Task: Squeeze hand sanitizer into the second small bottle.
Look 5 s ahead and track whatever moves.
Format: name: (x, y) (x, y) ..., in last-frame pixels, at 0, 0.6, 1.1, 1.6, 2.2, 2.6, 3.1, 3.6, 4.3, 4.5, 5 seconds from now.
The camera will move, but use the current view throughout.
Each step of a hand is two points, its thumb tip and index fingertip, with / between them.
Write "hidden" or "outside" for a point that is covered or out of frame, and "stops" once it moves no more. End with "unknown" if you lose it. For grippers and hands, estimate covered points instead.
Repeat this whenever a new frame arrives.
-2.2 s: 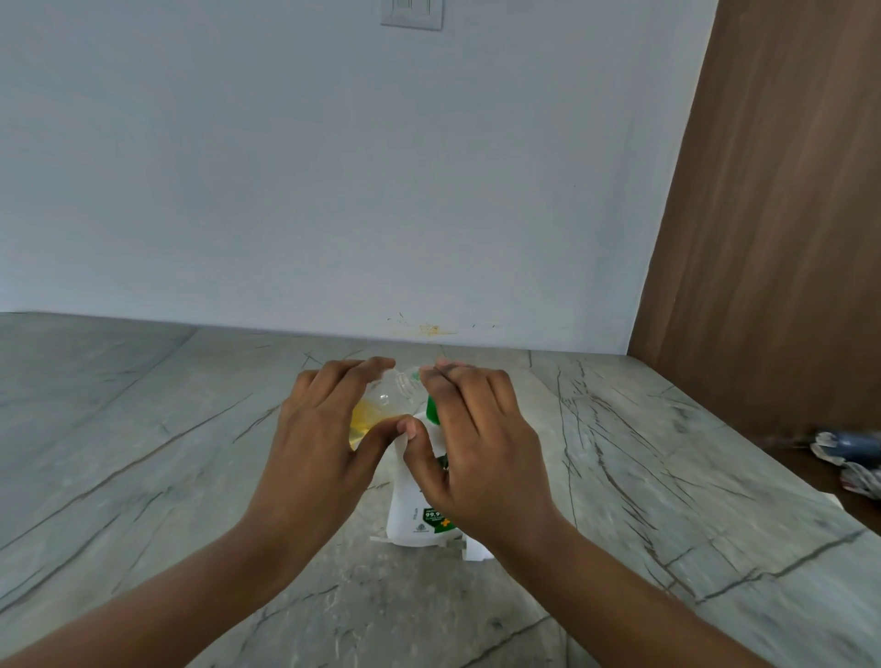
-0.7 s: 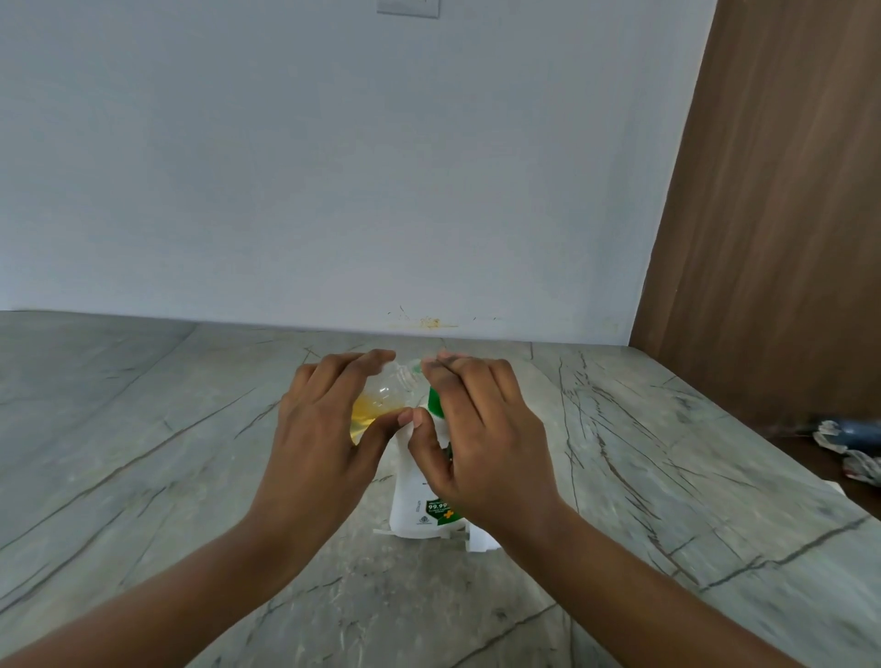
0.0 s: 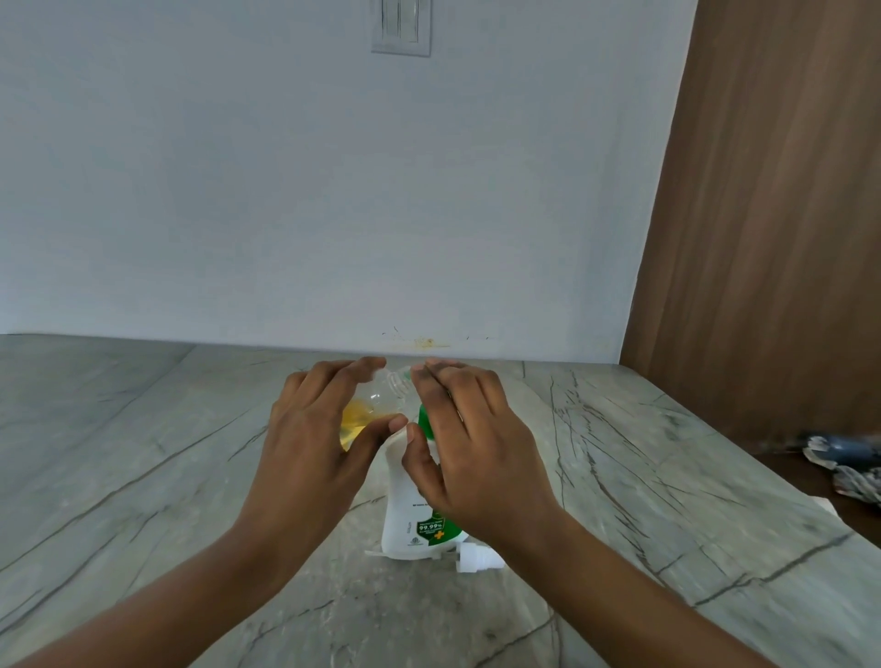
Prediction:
small clear plastic bottle: (362, 408) (361, 416) (361, 420) (363, 410) (363, 421) (364, 425) (363, 412) stops

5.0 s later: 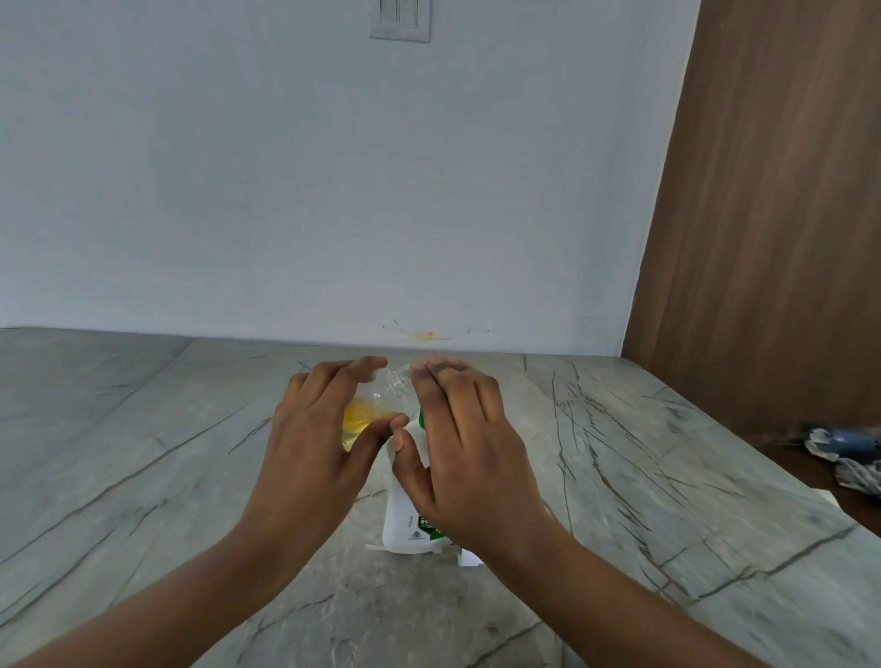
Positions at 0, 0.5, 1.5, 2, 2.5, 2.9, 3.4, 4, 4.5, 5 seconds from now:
left hand: (406, 404)/(387, 359) (399, 420)/(390, 367) (398, 411)/(387, 358) (399, 420)/(390, 368) (401, 404)/(386, 352) (405, 405)/(387, 354) (401, 423)/(391, 370) (408, 403)/(389, 351) (403, 412)/(388, 359) (399, 420)/(390, 368)

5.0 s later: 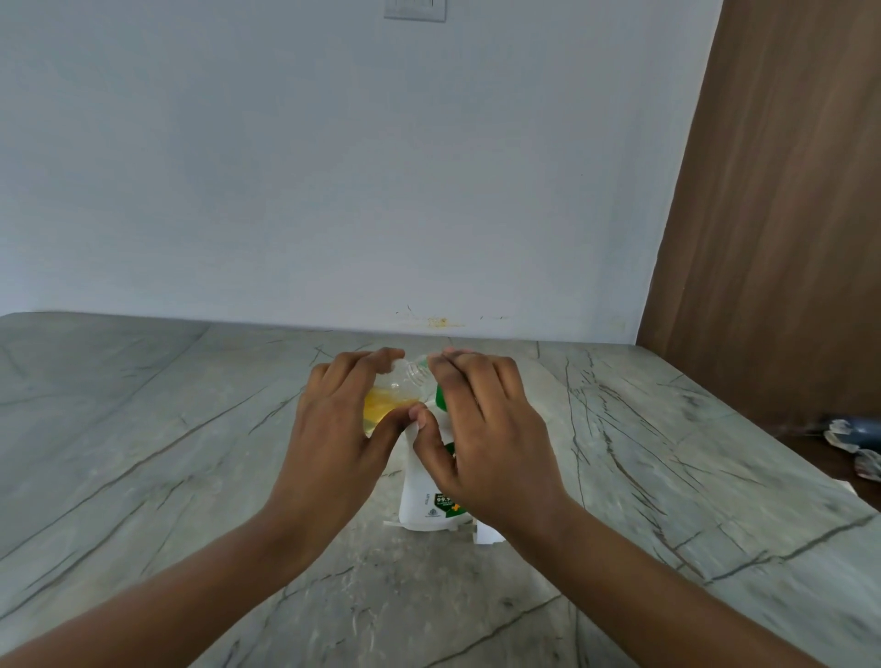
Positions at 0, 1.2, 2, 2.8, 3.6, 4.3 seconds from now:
right hand: (427, 397)/(441, 357) (430, 397)/(441, 356) (439, 382)/(443, 343) (433, 395)/(443, 355) (438, 384)/(443, 342) (433, 402)/(443, 355)

